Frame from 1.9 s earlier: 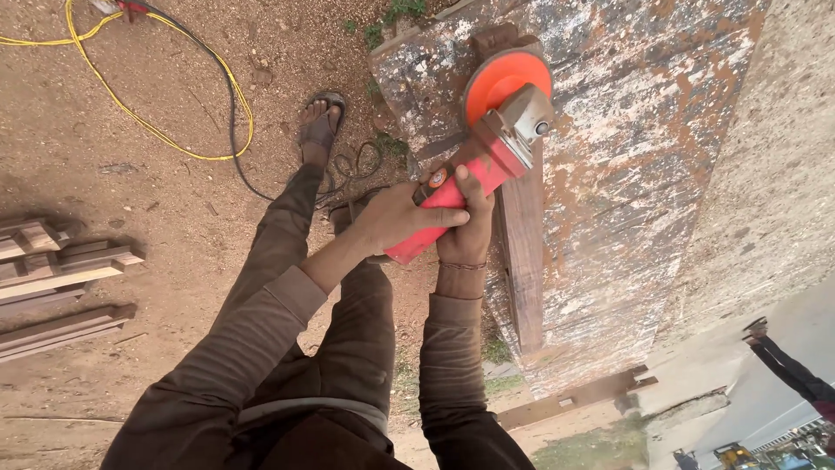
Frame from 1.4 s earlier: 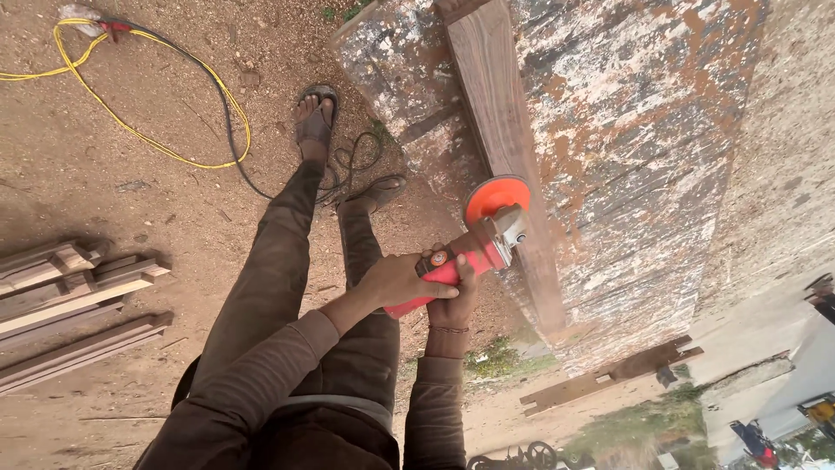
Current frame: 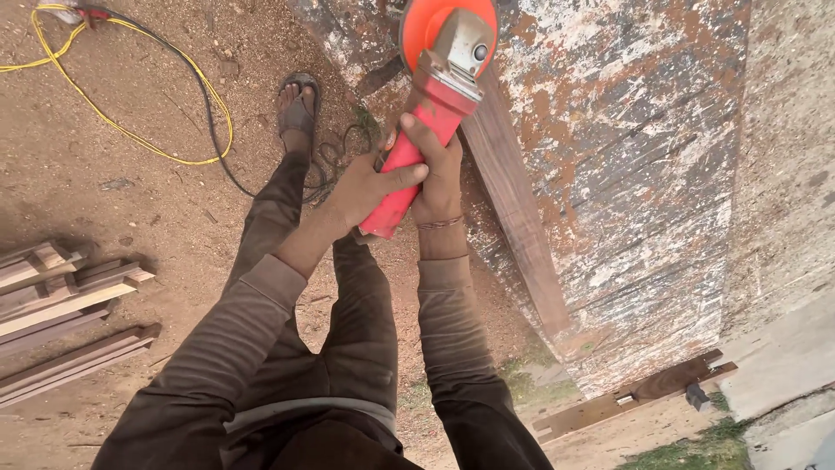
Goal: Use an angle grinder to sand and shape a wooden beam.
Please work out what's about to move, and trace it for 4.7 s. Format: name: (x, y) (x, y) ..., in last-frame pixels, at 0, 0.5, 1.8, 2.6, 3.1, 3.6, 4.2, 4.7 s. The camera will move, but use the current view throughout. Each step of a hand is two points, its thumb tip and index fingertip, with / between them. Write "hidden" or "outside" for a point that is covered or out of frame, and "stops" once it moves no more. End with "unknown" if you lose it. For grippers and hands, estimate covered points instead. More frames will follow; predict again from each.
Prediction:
red angle grinder with orange disc: (434, 115) (486, 253) (387, 135) (387, 91) (436, 249) (438, 244) (468, 281) (452, 252)
left hand: (420, 172)/(411, 171) (464, 293)/(443, 275) (359, 197)/(354, 187) (363, 153)/(355, 138) (399, 282)/(393, 270) (400, 273)/(394, 258) (432, 304)/(426, 280) (409, 277)/(399, 266)
right hand: (411, 121)/(409, 114) (480, 257)/(465, 244) (370, 161)/(372, 149) (370, 107)/(382, 83) (424, 258)/(426, 247) (438, 259)/(439, 245) (472, 295)/(471, 280) (466, 282)/(471, 262)

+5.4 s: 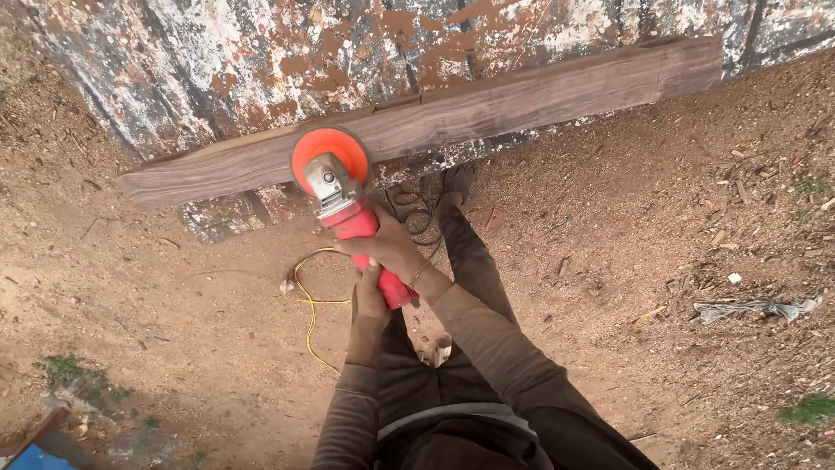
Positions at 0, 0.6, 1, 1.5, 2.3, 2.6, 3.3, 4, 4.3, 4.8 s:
red angle grinder with orange disc: (347, 217) (401, 208) (376, 211) (420, 229) (488, 193) (474, 176) (441, 166) (419, 171) (338, 163) (278, 203)
left hand: (370, 259)/(379, 247) (417, 258)/(424, 250) (396, 259)/(402, 251) (444, 274)/(444, 264) (507, 242)/(508, 232) (494, 229)/(499, 220) (469, 212)/(478, 206) (437, 213)/(451, 206) (357, 207)/(349, 186) (315, 241)/(327, 228)
right hand: (339, 247)/(351, 207) (388, 239)/(391, 208) (359, 242)/(364, 214) (402, 262)/(402, 234) (465, 226)/(464, 212) (454, 208)/(453, 202) (426, 193)/(426, 193) (414, 188)/(412, 184) (333, 180)/(333, 186) (269, 239)/(276, 216)

